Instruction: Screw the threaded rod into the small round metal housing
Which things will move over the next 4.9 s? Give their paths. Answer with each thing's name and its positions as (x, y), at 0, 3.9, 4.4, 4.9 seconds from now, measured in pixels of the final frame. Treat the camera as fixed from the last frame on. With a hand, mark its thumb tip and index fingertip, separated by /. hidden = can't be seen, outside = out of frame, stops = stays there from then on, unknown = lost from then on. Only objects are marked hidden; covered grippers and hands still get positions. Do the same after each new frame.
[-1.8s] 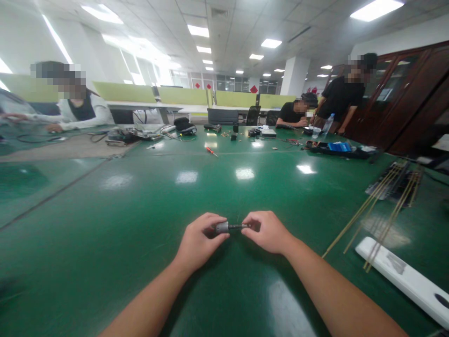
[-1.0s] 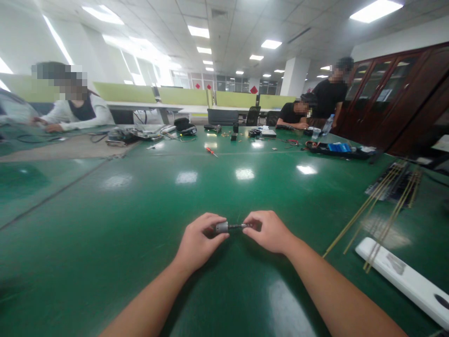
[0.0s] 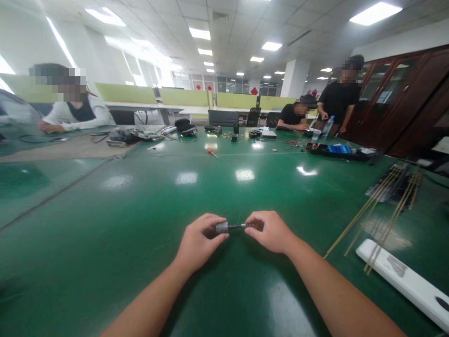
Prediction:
right hand: (248, 231)/(247, 229) (242, 249)/(235, 240) (243, 248)/(235, 240) (243, 236)/(238, 232)

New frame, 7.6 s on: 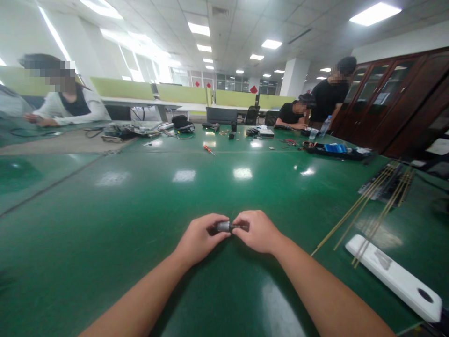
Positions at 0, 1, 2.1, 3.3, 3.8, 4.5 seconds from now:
left hand: (228, 232)/(229, 222) (228, 231)/(228, 222) (226, 229)/(227, 219) (225, 227)/(224, 216) stops
right hand: (235, 230)/(233, 229) (236, 230)/(234, 228) (238, 229)/(236, 227) (241, 224)/(239, 222) stops

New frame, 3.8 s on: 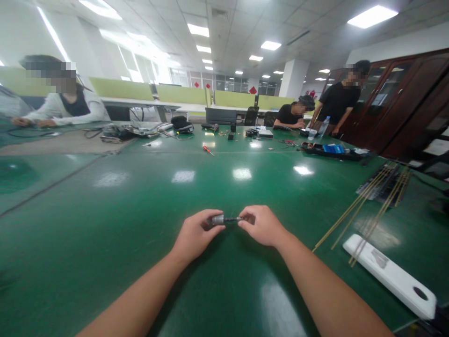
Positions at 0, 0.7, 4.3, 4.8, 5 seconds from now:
right hand: (241, 224)/(239, 222) (242, 223)/(241, 222) (237, 213)/(234, 222) stops

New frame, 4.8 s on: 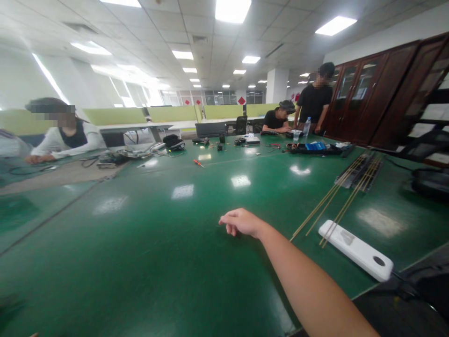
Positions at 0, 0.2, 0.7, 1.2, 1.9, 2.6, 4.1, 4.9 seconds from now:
round metal housing with threaded rod: hidden hidden (200, 213) (212, 223) stops
right hand: (221, 219)/(220, 226) (221, 220)/(221, 227) (222, 227)/(220, 213) (222, 231)/(218, 217) (220, 227)/(217, 223) (220, 227)/(217, 224) (222, 226)/(221, 224) (223, 225)/(223, 223)

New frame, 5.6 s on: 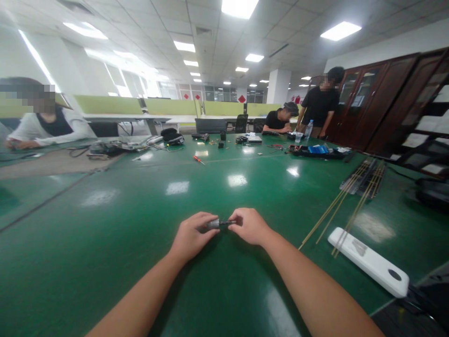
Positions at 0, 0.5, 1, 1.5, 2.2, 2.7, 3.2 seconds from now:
right hand: (231, 227)/(231, 224) (231, 227)/(231, 225) (233, 226)/(232, 224) (234, 225)/(233, 223) (236, 224)/(234, 222) (236, 223)/(235, 222) (237, 218)/(238, 216)

